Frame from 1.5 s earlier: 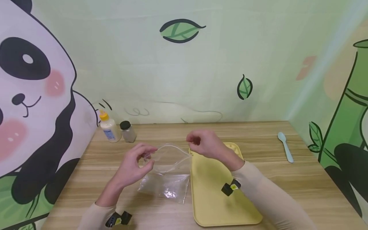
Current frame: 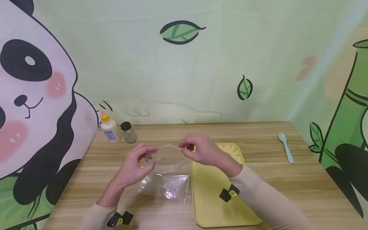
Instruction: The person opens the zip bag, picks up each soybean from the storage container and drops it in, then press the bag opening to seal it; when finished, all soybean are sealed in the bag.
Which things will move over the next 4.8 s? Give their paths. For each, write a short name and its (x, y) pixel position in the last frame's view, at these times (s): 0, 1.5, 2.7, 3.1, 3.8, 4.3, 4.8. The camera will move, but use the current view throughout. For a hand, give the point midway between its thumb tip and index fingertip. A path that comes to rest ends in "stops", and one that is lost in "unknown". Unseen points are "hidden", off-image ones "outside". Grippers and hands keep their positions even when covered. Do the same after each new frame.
small yellow soybean: hidden hidden hidden (194, 155) (196, 151) (195, 147) (193, 143)
right hand: (179, 147) (190, 146) (190, 154) (189, 153) (193, 149) (192, 145) (190, 141)

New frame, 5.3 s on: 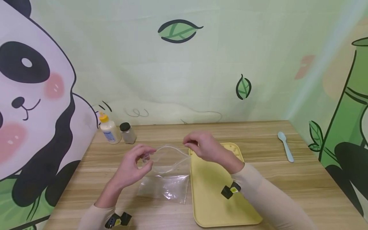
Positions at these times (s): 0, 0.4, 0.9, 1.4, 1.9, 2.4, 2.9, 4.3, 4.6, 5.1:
right hand: (183, 143) (178, 145) (177, 147) (181, 143) (186, 141) (189, 145) (190, 148) (189, 153) (188, 153) (192, 152)

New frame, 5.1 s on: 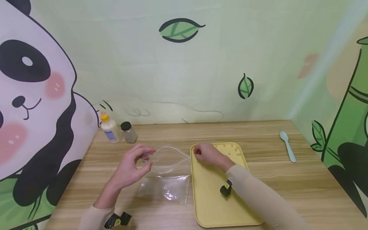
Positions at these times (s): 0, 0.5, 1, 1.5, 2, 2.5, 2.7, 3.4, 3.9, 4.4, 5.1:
small yellow soybean: (195, 153) (197, 151) (198, 146) (196, 143) (190, 142) (186, 143) (183, 145) hidden hidden hidden hidden
right hand: (193, 152) (194, 149) (195, 145) (194, 142) (188, 141) (184, 142) (182, 144) (178, 148) (182, 143) (186, 141) (193, 144)

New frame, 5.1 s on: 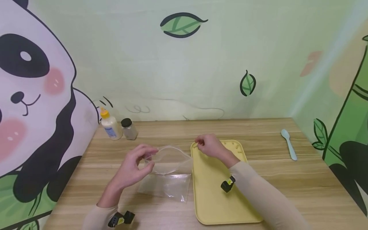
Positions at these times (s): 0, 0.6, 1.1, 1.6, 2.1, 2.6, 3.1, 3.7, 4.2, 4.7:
small yellow soybean: hidden hidden hidden hidden (197, 146) (198, 144) (198, 142) (194, 140) (187, 143) hidden
right hand: (194, 141) (194, 143) (193, 143) (192, 144) (193, 145) (195, 143) (195, 141) (191, 139) (184, 142) (178, 148)

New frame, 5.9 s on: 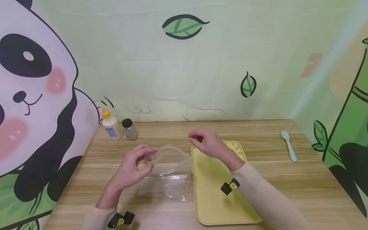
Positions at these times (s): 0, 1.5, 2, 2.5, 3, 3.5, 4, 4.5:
right hand: (187, 138) (195, 142) (193, 143) (192, 144) (191, 146) (191, 147) (194, 148) (195, 144)

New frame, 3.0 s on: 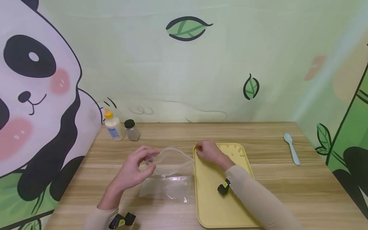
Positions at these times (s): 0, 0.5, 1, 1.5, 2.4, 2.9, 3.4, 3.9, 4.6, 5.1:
small yellow soybean: hidden (196, 150) (198, 150) (199, 147) (197, 143) (192, 143) (186, 143) (180, 145) hidden hidden
right hand: (193, 147) (193, 148) (196, 149) (197, 146) (194, 141) (190, 142) (185, 142) (180, 144) (179, 145) (186, 142)

